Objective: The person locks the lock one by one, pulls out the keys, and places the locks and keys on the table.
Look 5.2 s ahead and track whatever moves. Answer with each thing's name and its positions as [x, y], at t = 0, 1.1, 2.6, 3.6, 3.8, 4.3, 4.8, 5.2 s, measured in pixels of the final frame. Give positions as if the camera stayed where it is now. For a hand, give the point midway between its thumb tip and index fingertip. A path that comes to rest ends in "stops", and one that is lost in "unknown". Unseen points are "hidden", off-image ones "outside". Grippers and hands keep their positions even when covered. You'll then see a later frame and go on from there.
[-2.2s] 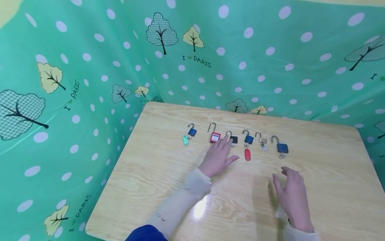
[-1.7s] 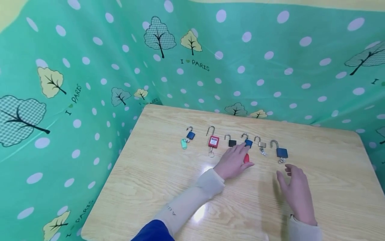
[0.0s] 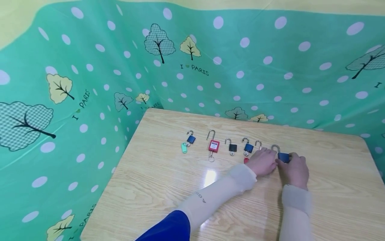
large blue padlock: [283, 157] [278, 161] [254, 162] [250, 161] [251, 162] stops
left hand: [277, 160] [274, 148] [253, 148] [252, 148] [253, 149] [255, 150] stops
right hand: [284, 158] [279, 162] [253, 163] [248, 161] [249, 163] [251, 162] stops

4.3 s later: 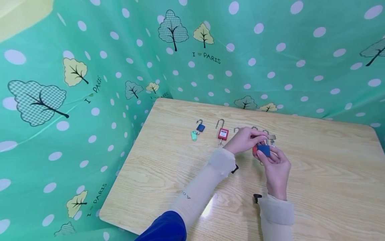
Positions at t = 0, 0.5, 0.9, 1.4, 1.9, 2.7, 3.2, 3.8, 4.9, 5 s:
large blue padlock: [263, 149] [264, 149] [265, 148] [266, 147] [268, 143] [275, 141] [283, 142] [289, 143] [293, 142] [293, 142]
silver keys of the large blue padlock: hidden hidden hidden hidden [269, 152] [277, 157] [285, 159] [288, 160] [293, 160] [293, 162]
left hand: [267, 138] [268, 139] [269, 139] [271, 141] [271, 135] [279, 134] [287, 135] [294, 140] [295, 133] [292, 130]
right hand: [262, 150] [262, 149] [263, 149] [266, 148] [270, 152] [278, 158] [287, 162] [291, 161] [295, 162] [296, 159]

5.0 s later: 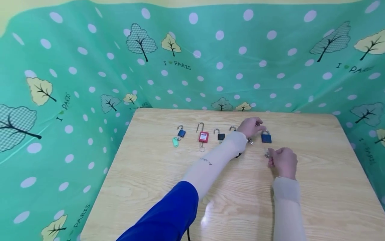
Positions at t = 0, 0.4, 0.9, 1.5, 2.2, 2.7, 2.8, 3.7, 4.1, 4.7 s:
small brass padlock: [247, 134] [247, 134] [247, 134] [245, 135] [247, 135] [251, 132] [251, 133] [241, 139] [239, 140] [237, 141]
small keys of the brass padlock: [251, 141] [251, 141] hidden hidden hidden hidden hidden [240, 149] [237, 150] hidden
left hand: [264, 125] [251, 122] [244, 126] [242, 131] [245, 134] [249, 130] [248, 131] [239, 134] [238, 134] [236, 132]
right hand: [270, 153] [258, 142] [249, 140] [247, 141] [245, 140] [251, 134] [250, 135] [241, 139] [239, 140] [238, 142]

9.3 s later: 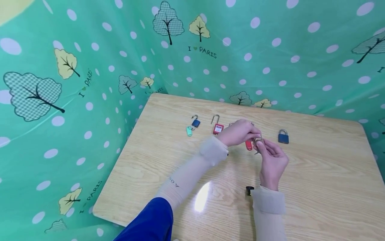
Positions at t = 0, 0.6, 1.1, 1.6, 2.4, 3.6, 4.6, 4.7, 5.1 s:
small brass padlock: [258, 140] [257, 143] [257, 140] [258, 141] [262, 141] [266, 127] [268, 137] stops
small keys of the brass padlock: [257, 151] [256, 154] [259, 150] [260, 151] [263, 149] [270, 154] [267, 151] stops
left hand: [260, 139] [258, 144] [257, 140] [259, 143] [261, 139] [269, 129] [270, 139] stops
right hand: [261, 141] [259, 145] [261, 142] [262, 143] [264, 144] [269, 154] [268, 151] stops

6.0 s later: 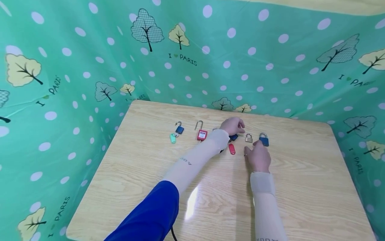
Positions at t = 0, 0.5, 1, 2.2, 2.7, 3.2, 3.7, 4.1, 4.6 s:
medium blue padlock: [233, 137] [233, 136] [232, 136] [231, 132] [232, 131] [235, 131] [238, 132] [239, 134] [241, 135]
key with red tag: [232, 149] [232, 149] [229, 148] [227, 147] [228, 143] [231, 146] [236, 149] [238, 150] [241, 150]
left hand: [244, 130] [232, 128] [230, 129] [234, 124] [235, 123] [237, 123] [238, 124] [239, 126] [241, 128]
right hand: [249, 147] [235, 140] [232, 140] [232, 133] [233, 132] [236, 132] [238, 133] stops

